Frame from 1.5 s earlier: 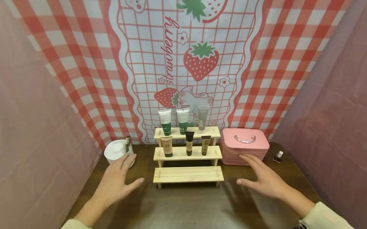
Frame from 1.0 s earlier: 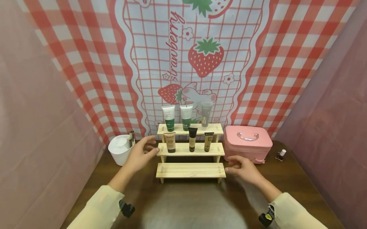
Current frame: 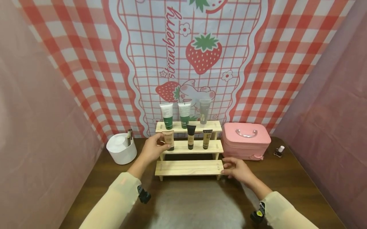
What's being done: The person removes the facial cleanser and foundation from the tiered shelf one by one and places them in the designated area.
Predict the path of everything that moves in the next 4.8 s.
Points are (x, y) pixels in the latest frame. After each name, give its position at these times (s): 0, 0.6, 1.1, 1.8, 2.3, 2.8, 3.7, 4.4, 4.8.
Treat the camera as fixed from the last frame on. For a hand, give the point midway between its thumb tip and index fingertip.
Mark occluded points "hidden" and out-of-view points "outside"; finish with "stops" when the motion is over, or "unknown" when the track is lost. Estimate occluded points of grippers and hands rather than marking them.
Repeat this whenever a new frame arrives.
beige BB cream tube with black cap: (169, 140) (159, 143) (125, 168) (111, 180) (110, 181) (112, 179) (118, 174) stops
black and beige foundation tube: (191, 137) (191, 137) (191, 137) (191, 137) (191, 137) (191, 137) (191, 137) (190, 136) (174, 146)
left hand: (169, 142) (159, 146) (124, 166) (108, 179) (107, 179) unknown

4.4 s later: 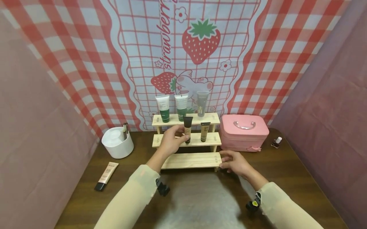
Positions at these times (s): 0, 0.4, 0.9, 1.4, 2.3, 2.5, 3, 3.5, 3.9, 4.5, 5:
black and beige foundation tube: (188, 130) (171, 141) (136, 160) (126, 172) (125, 173) (126, 174) (131, 168) stops
small gold-brown foundation tube: (205, 132) (205, 132) (205, 132) (205, 132) (205, 132) (205, 132) (205, 132) (204, 132) (204, 133) (175, 151) (141, 168)
left hand: (188, 132) (171, 143) (135, 163) (125, 173) (122, 175) (125, 166) (180, 138) (204, 133) (204, 136) (174, 152) (141, 167)

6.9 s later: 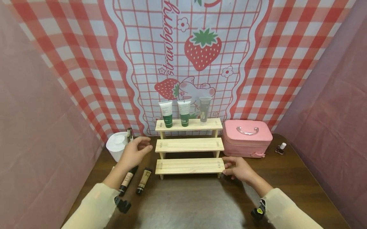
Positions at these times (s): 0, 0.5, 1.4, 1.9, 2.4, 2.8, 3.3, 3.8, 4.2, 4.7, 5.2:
white and bright green cleanser tube: (167, 114) (167, 114) (166, 115) (152, 153) (137, 197) (132, 210) (131, 213) stops
left hand: (151, 143) (163, 117) (165, 118) (152, 154) (136, 196) (132, 208) (131, 212) (129, 213) (134, 193) (167, 134) (179, 114)

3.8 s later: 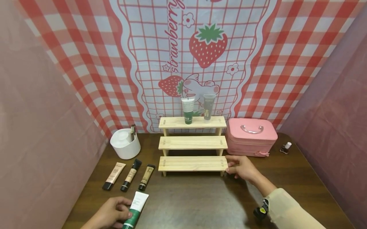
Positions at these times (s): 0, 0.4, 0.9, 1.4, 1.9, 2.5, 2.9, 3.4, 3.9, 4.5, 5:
white and dark green cleanser tube: (188, 111) (188, 111) (188, 111) (188, 111) (188, 110) (176, 125) (149, 159) (121, 198) (115, 211) stops
left hand: (133, 209) (137, 189) (171, 132) (183, 111) (187, 111) (174, 125) (147, 158) (120, 193) (113, 209) stops

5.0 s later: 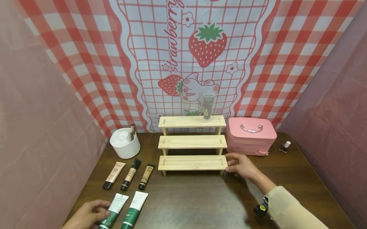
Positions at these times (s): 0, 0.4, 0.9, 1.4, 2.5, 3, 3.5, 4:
translucent gray cleanser tube: (208, 106) (208, 106) (208, 106) (208, 106) (197, 118) (149, 156) (108, 197) (97, 209)
left hand: (111, 209) (130, 173) (187, 125) (203, 108) (196, 116) (149, 153) (108, 189) (95, 205)

